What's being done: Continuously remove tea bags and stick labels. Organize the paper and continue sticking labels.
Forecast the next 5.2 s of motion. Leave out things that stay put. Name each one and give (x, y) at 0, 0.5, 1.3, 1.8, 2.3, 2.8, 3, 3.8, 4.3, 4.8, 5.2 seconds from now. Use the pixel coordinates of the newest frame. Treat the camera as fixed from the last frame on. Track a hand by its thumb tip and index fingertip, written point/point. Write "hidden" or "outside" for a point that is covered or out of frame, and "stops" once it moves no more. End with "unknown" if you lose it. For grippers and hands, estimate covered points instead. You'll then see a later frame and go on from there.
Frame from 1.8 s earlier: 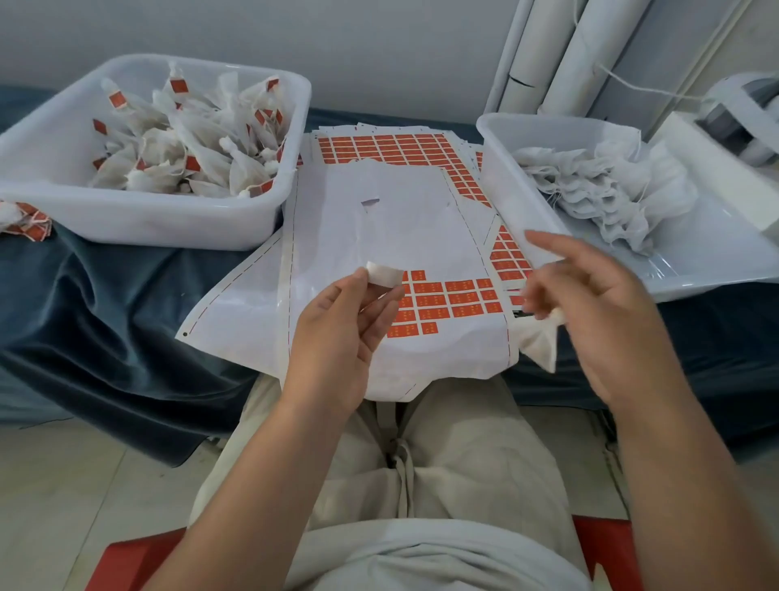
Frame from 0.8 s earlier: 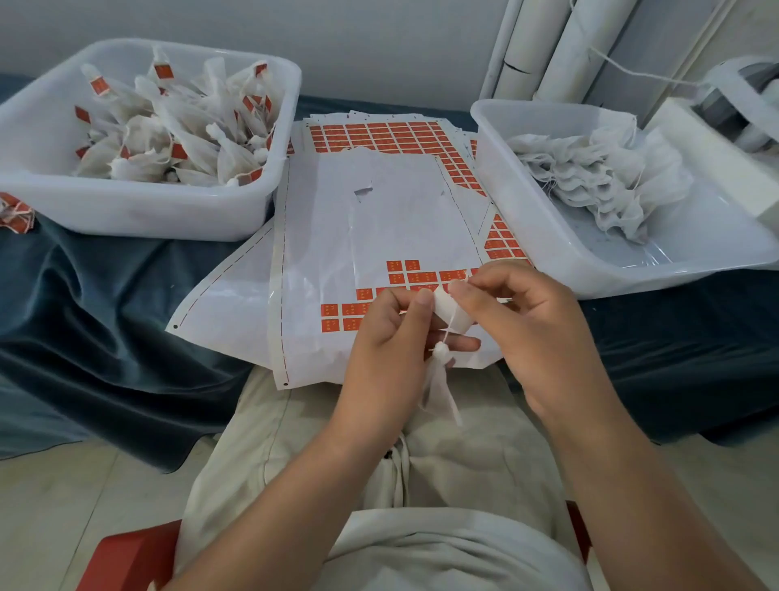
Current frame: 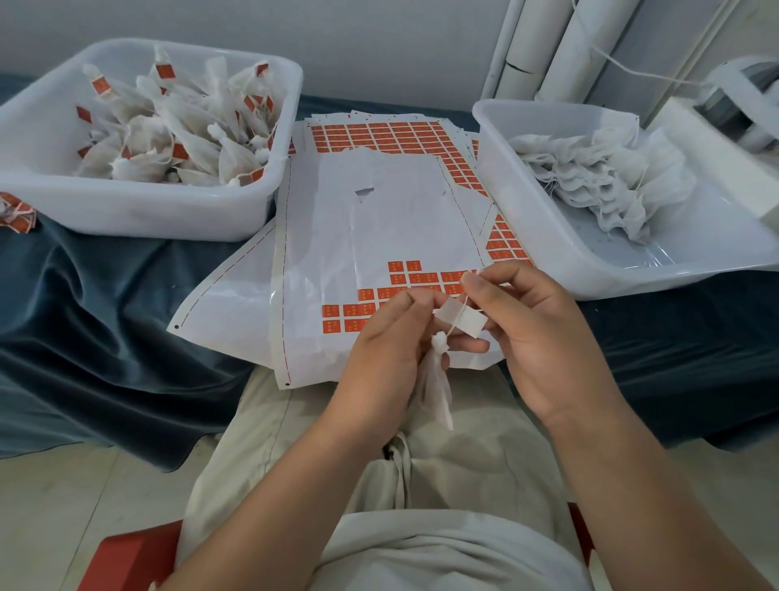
white tea bag with string: (435, 384) (416, 386) hidden hidden (169, 121) hidden hidden hidden hidden hidden hidden
small orange label: (461, 317) (457, 321) hidden hidden (168, 25) hidden hidden hidden hidden hidden hidden
white tea bag with string: hidden hidden hidden hidden hidden hidden hidden hidden (592, 179) (442, 305) (435, 326)
left hand: (423, 287)/(459, 298) (444, 299)/(444, 289) (424, 288)/(424, 252) (421, 288)/(423, 312) (143, 4)/(170, 27) outside (238, 18)/(251, 60) (427, 304)/(423, 325) (430, 288)/(434, 296) (471, 292)/(458, 261) (421, 272)/(431, 311)
right hand: (470, 276)/(468, 288) (465, 275)/(454, 285) (438, 288)/(427, 319) (433, 296)/(422, 331) (426, 312)/(422, 343) (412, 337)/(411, 358) (413, 324)/(418, 351) (629, 221)/(635, 232) (616, 164)/(627, 108) (476, 280)/(460, 235) (468, 275)/(461, 275)

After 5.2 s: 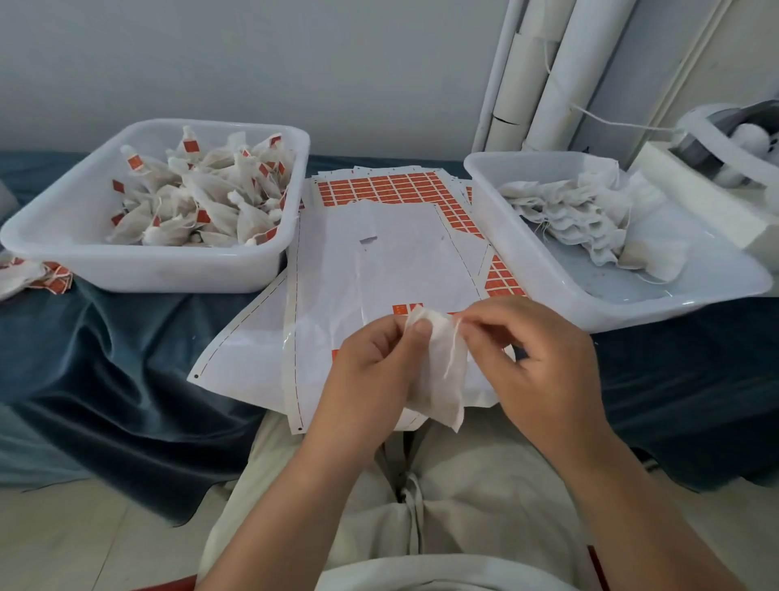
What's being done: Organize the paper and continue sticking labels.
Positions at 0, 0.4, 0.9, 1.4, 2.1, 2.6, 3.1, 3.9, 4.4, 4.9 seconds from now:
white tea bag with string: (438, 369) (426, 353) (415, 348) (424, 361) (436, 380) (406, 355) (420, 341) (404, 401) (398, 398) (397, 413)
left hand: (423, 319)/(434, 355) (456, 328)/(456, 330) (442, 330)/(442, 349) (434, 333)/(432, 379) (448, 366)/(466, 380) (413, 317)/(442, 324) (415, 337)/(409, 378) (429, 352)/(417, 395) (428, 349)/(419, 390) (440, 362)/(425, 405)
right hand: (465, 321)/(459, 321) (466, 309)/(449, 322) (477, 302)/(467, 314) (479, 300)/(469, 309) (485, 298)/(472, 322) (430, 342)/(415, 373) (433, 347)/(436, 346) (438, 350)/(439, 352) (442, 347)/(433, 359) (451, 370)/(438, 393)

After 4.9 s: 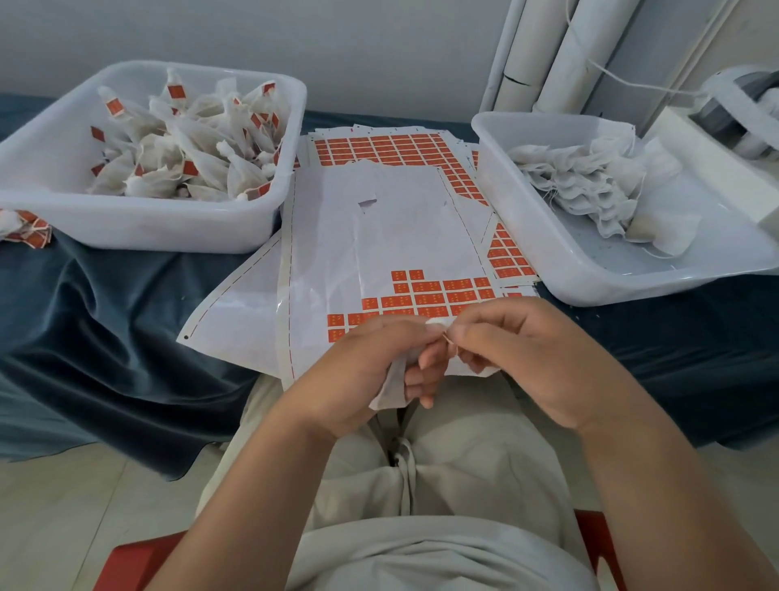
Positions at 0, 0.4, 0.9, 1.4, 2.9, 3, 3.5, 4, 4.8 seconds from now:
white tea bag with string: (394, 378) (392, 374) (400, 368) (411, 343) (532, 389) (530, 379) (531, 369) (519, 367) (521, 365)
left hand: (441, 327)/(424, 370) (439, 316)/(423, 359) (436, 306)/(426, 356) (413, 287)/(416, 313) (421, 346)/(414, 313) (423, 345)/(414, 317) (413, 319)/(407, 320) (416, 322)/(415, 314) (403, 311)/(408, 324)
right hand: (452, 335)/(438, 359) (449, 321)/(445, 324) (446, 317)/(444, 328) (456, 326)/(456, 350) (489, 336)/(493, 355) (492, 326)/(488, 343) (478, 290)/(523, 315) (466, 311)/(491, 308) (477, 312)/(504, 310)

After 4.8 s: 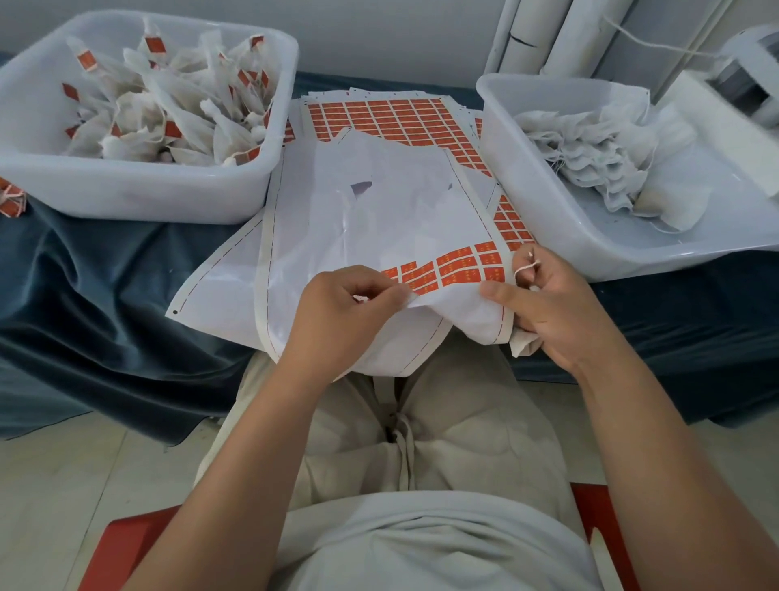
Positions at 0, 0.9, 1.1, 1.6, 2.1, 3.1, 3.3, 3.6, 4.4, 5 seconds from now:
white tea bag with string: (525, 341) (476, 379) (471, 378) hidden hidden (597, 353) (535, 302) (425, 309) (397, 310) (439, 381)
small orange label: hidden (383, 233) (399, 241) (379, 243) (384, 253) (402, 263) (410, 260) (387, 265) (356, 248) (421, 272)
left hand: (402, 285)/(408, 299) (368, 231)/(393, 231) (385, 247)/(400, 246) (379, 260)/(395, 259) (382, 264)/(398, 266) (404, 268)/(410, 279) (411, 270)/(419, 278) (393, 274)/(410, 280) (362, 254)/(378, 259) (422, 283)/(435, 291)
right hand: (480, 286)/(508, 285) (535, 250)/(521, 292) (511, 262)/(508, 296) (504, 335)/(492, 359) (449, 373)/(450, 331) (570, 351)/(555, 352) (522, 250)/(517, 304) (430, 266)/(394, 286) (465, 256)/(453, 278) (422, 309)/(424, 318)

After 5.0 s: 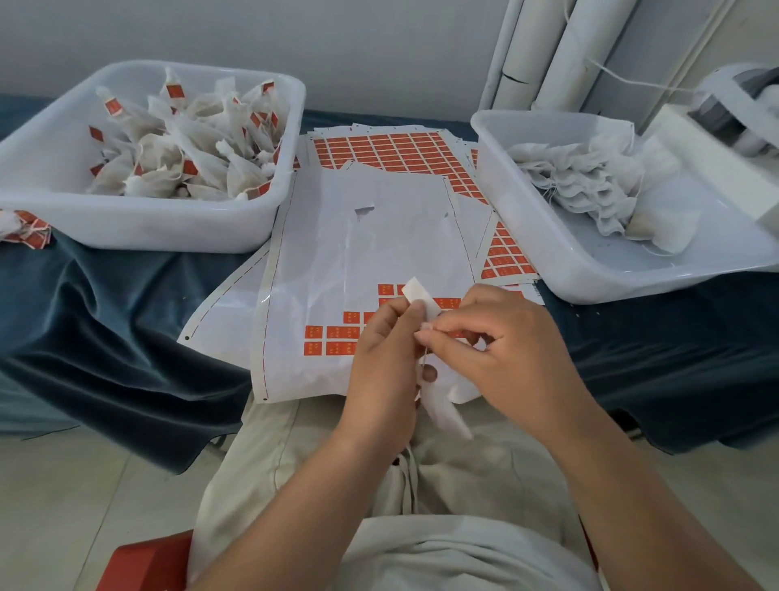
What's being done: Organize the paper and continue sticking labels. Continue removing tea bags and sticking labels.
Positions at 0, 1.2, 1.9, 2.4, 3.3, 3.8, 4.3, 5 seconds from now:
white tea bag with string: (441, 402) (444, 387) (441, 377) (457, 376) (445, 372) (427, 368) (416, 362) (151, 30)
small orange label: (421, 297) (428, 304) (432, 305) (455, 319) (464, 324) (432, 309) (319, 168) outside
left hand: (422, 307)/(435, 315) (421, 302)/(433, 307) (435, 319)/(449, 311) (449, 318)/(454, 321) (457, 321)/(446, 303) (432, 301)/(434, 291) (436, 300)/(448, 313) outside
right hand: (423, 332)/(425, 341) (439, 317)/(440, 316) (423, 314)/(416, 309) (458, 288)/(440, 291) (462, 280)/(443, 293) (438, 301)/(432, 330) (452, 302)/(446, 333) (412, 350)/(412, 372)

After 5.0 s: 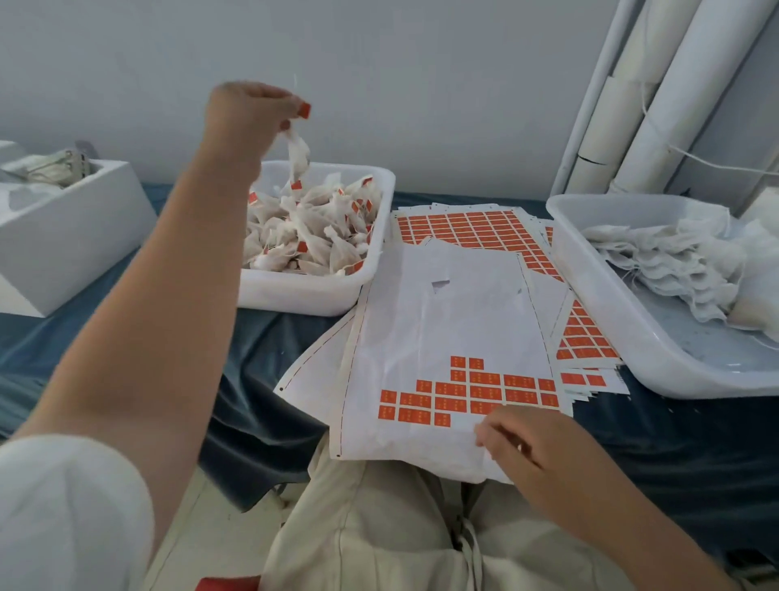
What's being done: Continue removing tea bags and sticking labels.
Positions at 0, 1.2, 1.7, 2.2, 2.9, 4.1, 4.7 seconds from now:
white tea bag with string: hidden hidden (662, 279) (543, 426) (508, 400) (514, 429) (521, 412)
left hand: (303, 110)/(298, 104) (505, 359)/(516, 399) (499, 359)/(500, 398) (542, 390)/(543, 373) (546, 398)/(544, 378) (532, 388)/(559, 400) (517, 406)/(500, 444)
right hand: (487, 432)/(484, 452) (656, 302)/(659, 300) (672, 253)/(660, 254) (531, 378)/(517, 332) (550, 392)/(574, 422) (524, 393)/(509, 400) (533, 415)/(528, 418)

